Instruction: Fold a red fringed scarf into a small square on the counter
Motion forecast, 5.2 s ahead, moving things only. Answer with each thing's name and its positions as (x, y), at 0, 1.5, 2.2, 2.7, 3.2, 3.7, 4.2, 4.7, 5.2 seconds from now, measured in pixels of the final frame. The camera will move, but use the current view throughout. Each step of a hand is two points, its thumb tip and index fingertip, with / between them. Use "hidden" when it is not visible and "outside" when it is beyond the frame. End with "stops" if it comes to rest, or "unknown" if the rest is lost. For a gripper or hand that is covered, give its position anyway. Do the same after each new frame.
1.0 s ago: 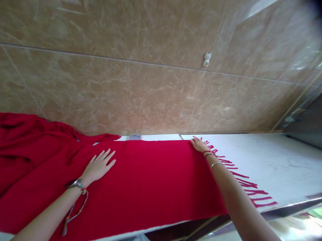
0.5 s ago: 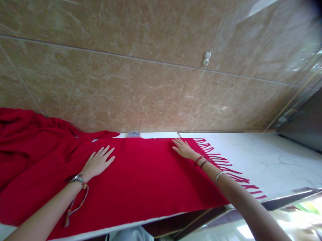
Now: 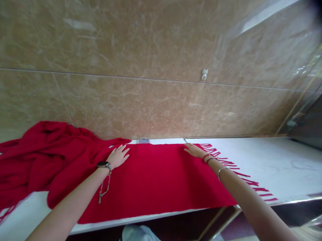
red fringed scarf: (148, 179) (150, 176) (154, 189) (156, 188) (156, 185) (155, 173) (152, 170) stops
left hand: (127, 155)/(129, 149) (116, 145)/(115, 148) (101, 177)/(101, 178) (96, 206)/(97, 202) (138, 180)/(137, 167) (137, 169)/(137, 160) (135, 165)/(134, 154) (146, 184)/(151, 172) (141, 178)/(147, 175)
right hand: (185, 150)/(182, 145) (195, 144)/(193, 145) (218, 168)/(215, 171) (224, 179)/(227, 186) (187, 168)/(186, 160) (181, 158)/(181, 151) (178, 155)/(178, 149) (177, 159)/(175, 155) (162, 180)/(156, 175)

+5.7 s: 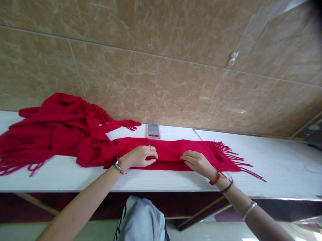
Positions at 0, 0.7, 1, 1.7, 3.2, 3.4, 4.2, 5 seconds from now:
red fringed scarf: (162, 154) (163, 155) (163, 155) (153, 151) (150, 152) (151, 151) (152, 149) (153, 149)
left hand: (155, 159)/(155, 162) (152, 166)/(152, 170) (158, 168)/(159, 166) (175, 155)/(177, 151) unknown
right hand: (183, 161)/(179, 161) (186, 171)/(180, 171) (186, 170)/(180, 169) (208, 161)/(201, 155) (226, 154)/(227, 156) (225, 155)/(229, 159) (236, 158)/(232, 154) (238, 165)/(235, 168)

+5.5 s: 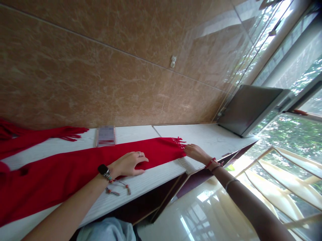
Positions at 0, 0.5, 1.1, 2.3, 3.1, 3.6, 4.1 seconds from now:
left hand: (143, 171)/(148, 162) (143, 174)/(152, 164) (136, 164)/(150, 161) (140, 174)/(154, 162) (144, 173)/(148, 161) (143, 165)/(144, 154) (144, 165)/(143, 154)

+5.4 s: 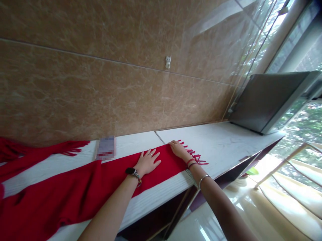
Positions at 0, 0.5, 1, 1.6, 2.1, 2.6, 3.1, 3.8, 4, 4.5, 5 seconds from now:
right hand: (172, 146)/(168, 145) (173, 148)/(170, 144) (185, 145)/(182, 144) (194, 150)/(188, 147) (196, 152)/(190, 147) (196, 152)/(189, 147) (192, 155)/(187, 152) (200, 153)/(193, 149) (192, 154)/(186, 154) (195, 157)/(188, 156) (192, 159)/(190, 161)

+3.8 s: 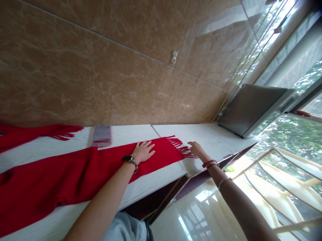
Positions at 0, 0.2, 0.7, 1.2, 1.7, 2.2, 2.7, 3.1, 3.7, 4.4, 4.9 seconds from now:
right hand: (193, 147)/(187, 144) (186, 148)/(180, 148) (189, 151)/(182, 150) (185, 152)/(183, 154) (183, 152)/(184, 156) (183, 152)/(180, 150) (189, 154)/(186, 152) (188, 158)/(184, 157) (185, 154)/(180, 154) (182, 149)/(177, 148) (172, 144)/(169, 145)

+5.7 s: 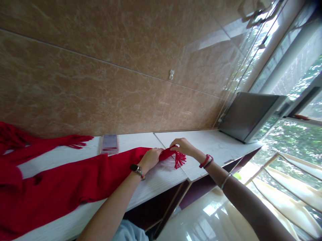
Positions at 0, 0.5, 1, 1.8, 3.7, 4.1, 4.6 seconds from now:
red fringed scarf: (109, 173) (106, 177) (112, 164) (102, 158) (98, 170) (100, 174) (105, 176)
left hand: (161, 152)/(165, 153) (154, 152)/(156, 152) (110, 158)/(116, 152) (93, 157)/(96, 148) (29, 189)/(56, 183) (22, 208)/(51, 199) (121, 172)/(118, 161)
right hand: (171, 148)/(169, 149) (182, 133)/(181, 134) unknown

